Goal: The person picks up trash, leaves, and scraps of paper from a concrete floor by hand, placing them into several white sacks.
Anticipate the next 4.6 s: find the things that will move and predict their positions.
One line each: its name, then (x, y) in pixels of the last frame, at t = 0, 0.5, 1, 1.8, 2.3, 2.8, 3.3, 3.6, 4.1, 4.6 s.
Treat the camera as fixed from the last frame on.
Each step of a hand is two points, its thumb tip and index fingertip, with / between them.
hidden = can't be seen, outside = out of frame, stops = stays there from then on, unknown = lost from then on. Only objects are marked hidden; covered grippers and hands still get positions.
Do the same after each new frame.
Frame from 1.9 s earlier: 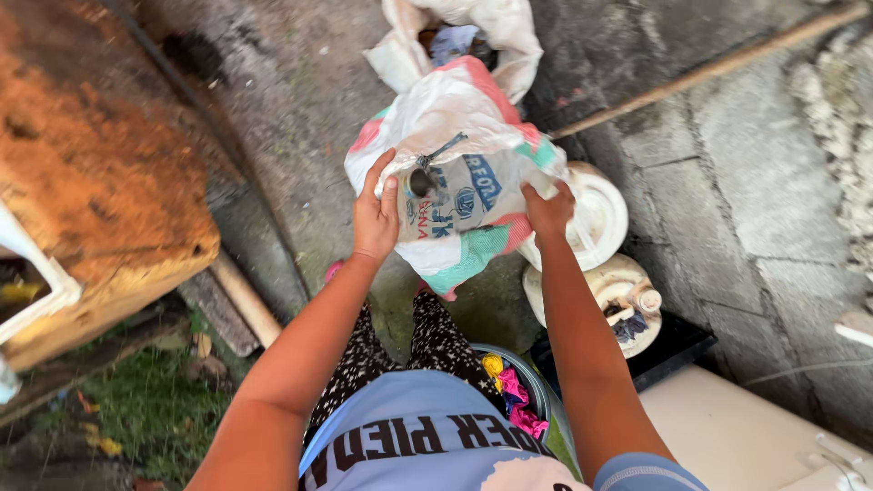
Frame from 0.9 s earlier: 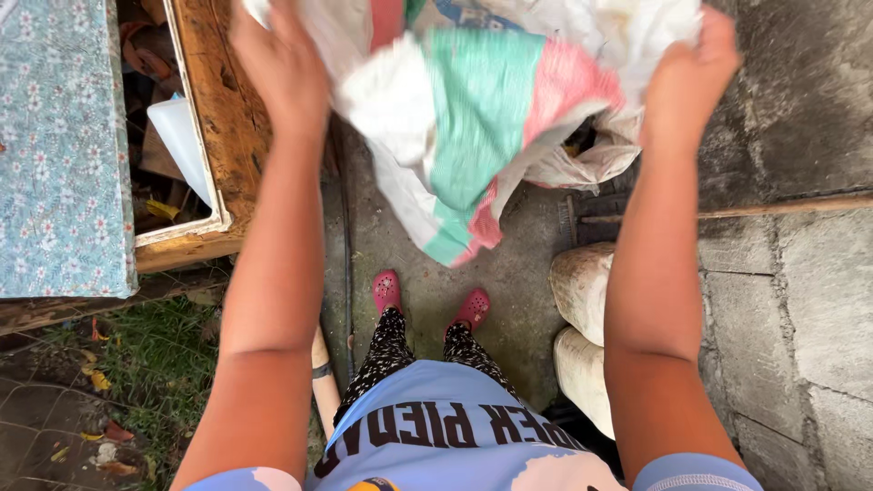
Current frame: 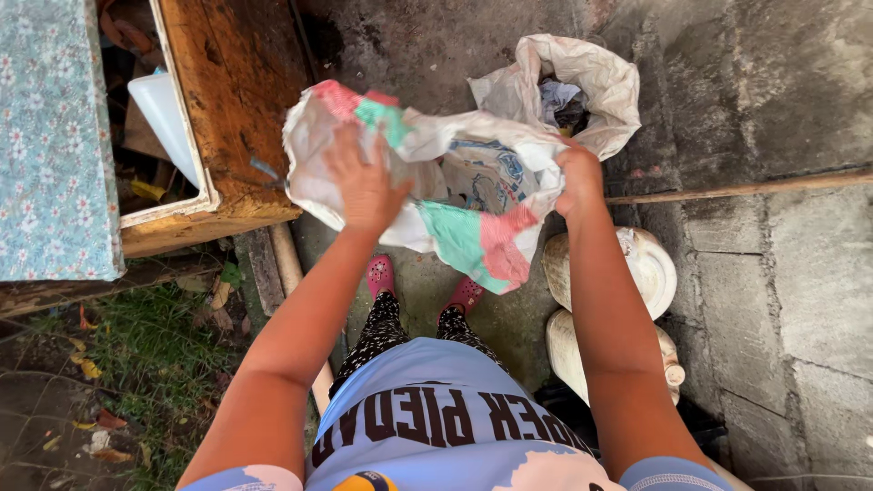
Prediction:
white woven sack with red and green stripes: (434, 180) (464, 219) (450, 184) (412, 119) (430, 163) (481, 202) (494, 214) (508, 232) (460, 227) (355, 150)
left hand: (405, 181)/(372, 122) (432, 107)/(430, 96) (344, 69)/(349, 64) (271, 44)/(258, 44) (395, 157)/(357, 87) (410, 136)/(386, 105) (426, 101)/(424, 109) (437, 98)/(446, 114) (433, 129)/(406, 75) (250, 58)/(191, 8)
right hand: (557, 162)/(547, 134) (557, 150)/(582, 133) (525, 194)/(608, 163) (533, 79)/(579, 65) (533, 96)/(552, 100) (566, 104)/(583, 120) (534, 104)/(574, 71) (476, 152)/(500, 91) (476, 88)/(473, 68) (431, 141)/(462, 98)

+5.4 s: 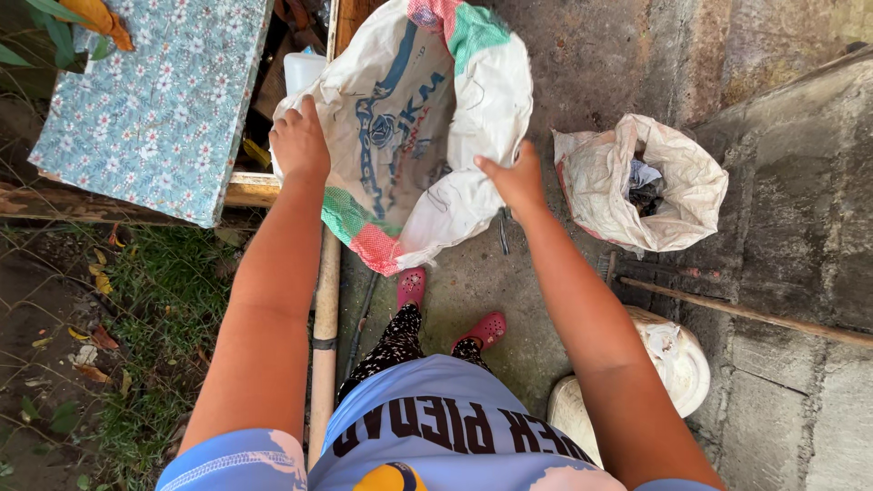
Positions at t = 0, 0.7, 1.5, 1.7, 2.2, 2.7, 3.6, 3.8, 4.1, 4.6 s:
white woven sack with red and green stripes: (409, 136) (420, 151) (423, 175) (429, 172) (417, 172) (416, 180) (445, 226) (442, 260) (447, 317) (456, 378)
left hand: (310, 139)/(304, 96) (350, 159)/(334, 122) (340, 188)/(335, 135) (340, 184)/(319, 135) (339, 185)/(321, 153) (323, 179)/(284, 157) (345, 225)/(306, 218) (345, 260)/(308, 249) (344, 304)/(311, 295) (326, 324)/(295, 309)
right hand: (483, 155)/(511, 140) (501, 156)/(519, 142) (520, 223)/(553, 195) (509, 221)/(543, 187) (492, 212)/(523, 184) (483, 212)/(508, 189) (511, 235)/(500, 199) (506, 256)/(495, 218) (516, 286)/(506, 252) (562, 372)/(560, 335)

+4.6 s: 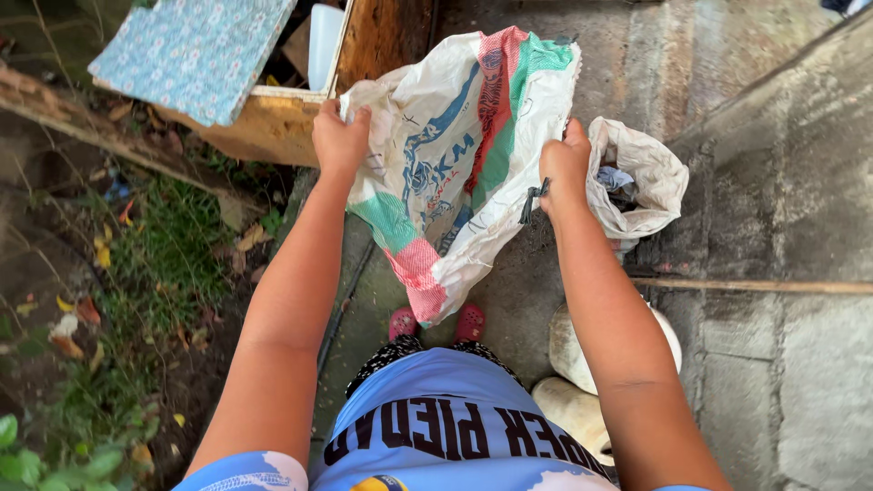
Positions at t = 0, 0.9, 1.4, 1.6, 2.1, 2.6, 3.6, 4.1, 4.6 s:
white woven sack with red and green stripes: (461, 166) (412, 94) (409, 94) (409, 86) (427, 40) (427, 68) (500, 62) (597, 157) (627, 198)
left hand: (365, 110)/(341, 104) (315, 52)/(285, 2) (351, 109)/(310, 79) (348, 96)/(301, 69) (330, 36)/outside (349, 85)/(325, 65) (474, 52)/outside (528, 129)/(524, 132) (590, 108)/(580, 128)
right hand: (544, 148)/(543, 113) (462, 110)/(471, 76) (468, 104)/(467, 82) (473, 87)/(472, 63) (477, 61)/(487, 35) (452, 102)/(458, 105) (562, 128)/(567, 108) (679, 182)/(685, 187) (749, 274)/(773, 273)

